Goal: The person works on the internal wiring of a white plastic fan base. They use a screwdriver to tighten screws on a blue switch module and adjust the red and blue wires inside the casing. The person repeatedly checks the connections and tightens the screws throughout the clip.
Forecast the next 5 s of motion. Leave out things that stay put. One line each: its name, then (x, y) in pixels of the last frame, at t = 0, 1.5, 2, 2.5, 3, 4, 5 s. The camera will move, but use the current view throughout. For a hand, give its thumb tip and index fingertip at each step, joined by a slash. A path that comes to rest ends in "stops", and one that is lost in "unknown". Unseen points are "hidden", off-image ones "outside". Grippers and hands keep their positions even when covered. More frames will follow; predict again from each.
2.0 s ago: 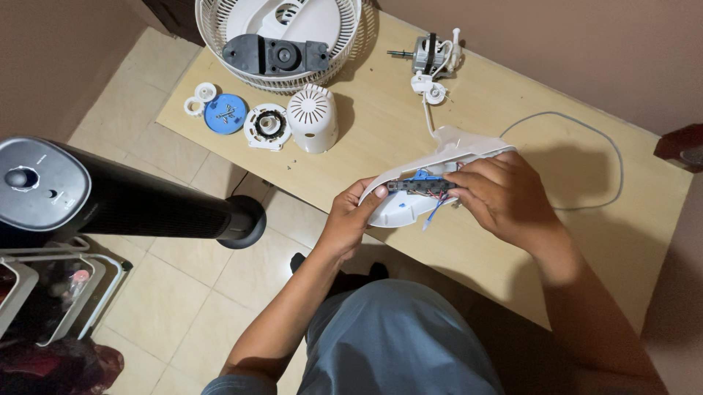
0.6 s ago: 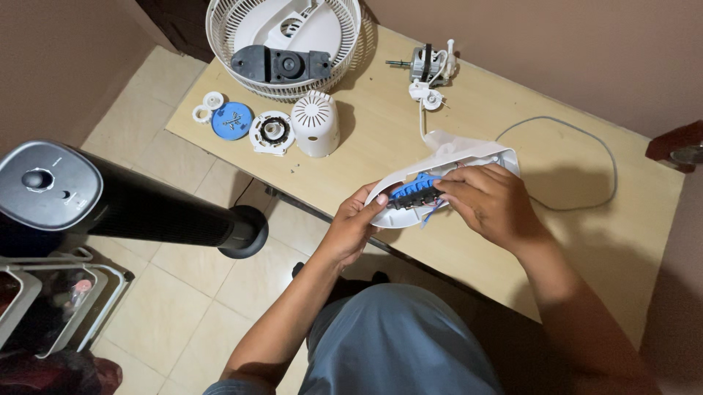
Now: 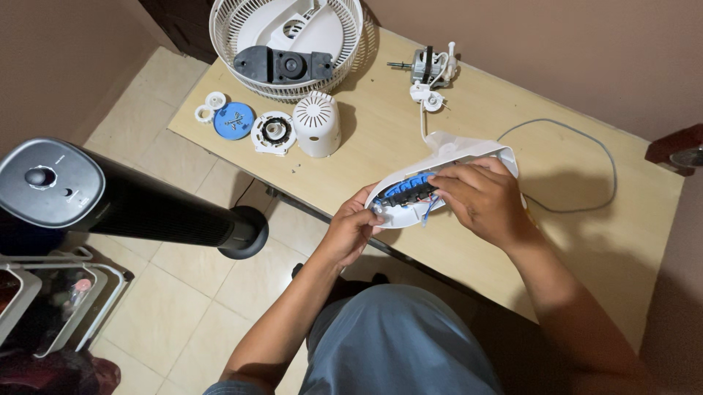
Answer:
left hand: (380, 219)/(391, 187) (393, 200)/(397, 189) (394, 199)/(397, 189) (389, 198)/(393, 187) (391, 200)/(393, 188) (390, 197)/(388, 183) (391, 205)/(390, 182)
right hand: (437, 195)/(433, 182) (472, 199)/(473, 191) (455, 200)/(451, 184) (502, 176)/(520, 164) (505, 169)/(512, 168) (476, 178)/(497, 153) (436, 194)/(425, 176)

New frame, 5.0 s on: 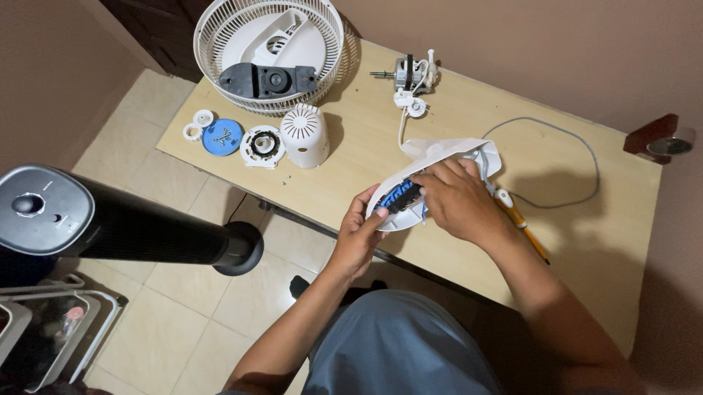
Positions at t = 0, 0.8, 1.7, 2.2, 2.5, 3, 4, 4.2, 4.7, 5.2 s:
white plastic fan base: (431, 173) (433, 172) (430, 174) (432, 184) (434, 183) (436, 174) (412, 179) (406, 174) (384, 174) (393, 162)
blue and black switch module: (400, 195) (398, 196) (402, 196) (401, 197) (404, 197) (401, 201) (451, 163) (450, 154) (413, 164) (385, 165)
left hand: (384, 210)/(382, 188) (382, 228)/(384, 197) (386, 205)/(387, 198) (381, 204)/(379, 191) (382, 205)/(381, 192) (384, 205)/(385, 192) (373, 185)/(378, 174) (365, 177)/(372, 171) (350, 171)/(360, 166) (347, 168)/(358, 164)
right hand: (426, 196)/(415, 179) (416, 195)/(416, 180) (413, 198)/(423, 183) (454, 203)/(465, 192) (423, 213)/(429, 196) (413, 211)/(406, 197) (463, 171)/(470, 151) (464, 164)/(476, 142) (425, 159)/(430, 142) (396, 174)/(401, 149)

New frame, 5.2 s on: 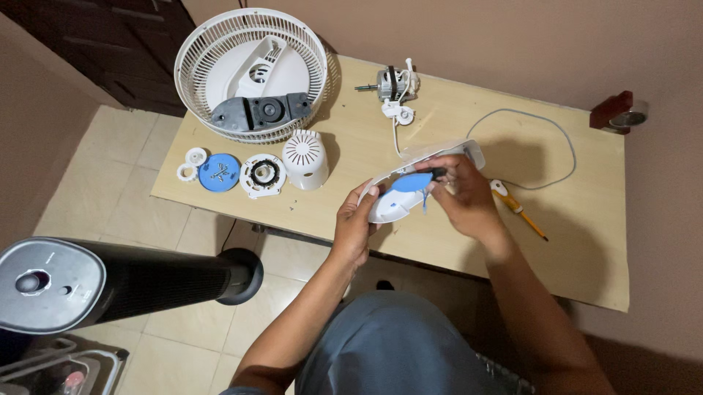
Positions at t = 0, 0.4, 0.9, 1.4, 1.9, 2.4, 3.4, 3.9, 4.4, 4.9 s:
blue and black switch module: (415, 181) (392, 186) (387, 184) (386, 186) (391, 196) (391, 196) (388, 198) (388, 198) (385, 202) (382, 198)
left hand: (374, 188)/(378, 181) (373, 190)/(380, 180) (367, 193)/(375, 181) (367, 197)/(373, 183) (370, 203)/(373, 188) (368, 202)/(372, 189) (382, 211)/(377, 190) (374, 211)/(368, 192) (373, 215)/(363, 191) (363, 207)/(364, 196)
right hand: (427, 188)/(430, 164) (402, 204)/(391, 195) (391, 201)/(386, 190) (392, 203)/(385, 191) (400, 210)/(400, 189) (404, 209)/(395, 193) (400, 208)/(390, 195) (419, 203)/(419, 184) (413, 198)/(408, 190) (406, 194)/(405, 188)

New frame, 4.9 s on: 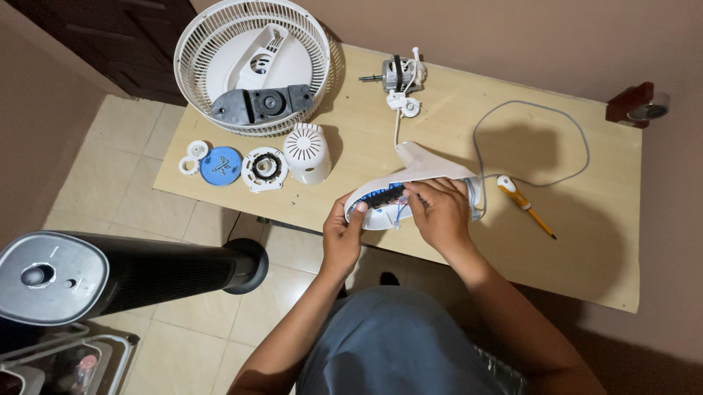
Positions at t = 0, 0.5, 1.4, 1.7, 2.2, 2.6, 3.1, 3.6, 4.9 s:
blue and black switch module: (382, 196) (382, 195) (382, 187) (386, 184) (387, 183) (385, 184) (383, 185) (382, 183) (387, 182)
left hand: (362, 205)/(364, 193) (360, 203)/(364, 193) (356, 196)/(364, 187) (361, 194)/(368, 185) (359, 192)/(367, 183) (359, 193)/(367, 184) (360, 197)/(366, 188) (357, 193)/(364, 185) (365, 192)/(371, 185)
right hand: (407, 193)/(406, 186) (407, 192)/(405, 187) (446, 181)/(442, 179) (441, 181)/(427, 169) (427, 192)/(419, 180) (424, 192)/(417, 181) (421, 189)/(414, 179) (473, 177)/(484, 164) (477, 168)/(478, 164)

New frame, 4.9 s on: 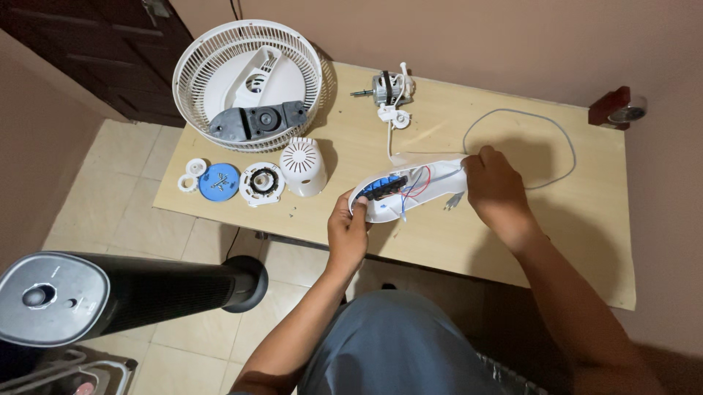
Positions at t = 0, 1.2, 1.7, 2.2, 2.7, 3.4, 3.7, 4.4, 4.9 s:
right hand: (468, 171)/(469, 167) (467, 163)/(466, 164) (466, 166)/(471, 168) (465, 159)/(472, 165) (463, 162)/(466, 164) (464, 166)/(455, 151) (463, 165)/(458, 153) (459, 162)/(452, 145) (462, 178)/(473, 171)

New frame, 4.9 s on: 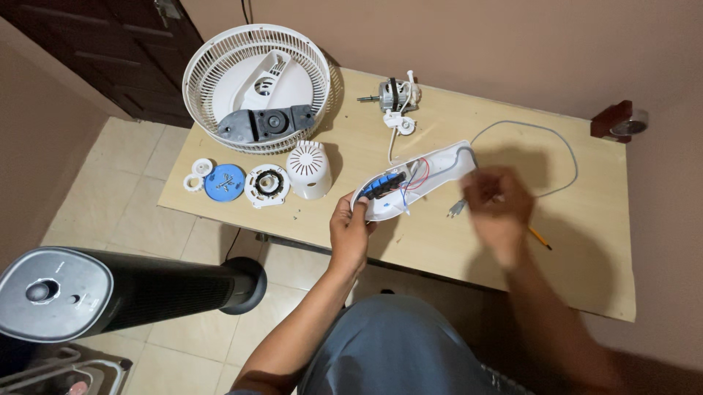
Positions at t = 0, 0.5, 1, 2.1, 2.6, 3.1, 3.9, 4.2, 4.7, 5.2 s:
white plastic fan base: (414, 179) (420, 185) (415, 198) (425, 204) (429, 203) (435, 201) (438, 203) (437, 199) (427, 202) (420, 209)
blue and black switch module: (383, 185) (389, 198) (391, 217) (414, 226) (419, 226) (421, 226) (425, 224) (422, 218) (409, 223) (400, 233)
left hand: (362, 198)/(368, 193) (372, 214)/(376, 210) (393, 220)/(387, 208) (416, 216)/(416, 215) (420, 215)/(420, 215) (422, 214)/(422, 214) (427, 219)/(426, 213) (424, 225)/(419, 216) (411, 229)/(409, 215) (392, 248)/(392, 232)
right hand: (467, 182)/(478, 176) (403, 198)/(405, 191) (398, 217)/(406, 204) (446, 231)/(449, 223) (450, 232)/(451, 227) (441, 244)/(445, 226) (431, 249)/(435, 233) (427, 246)/(431, 232) (431, 246)/(438, 216) (306, 222)/(300, 217)

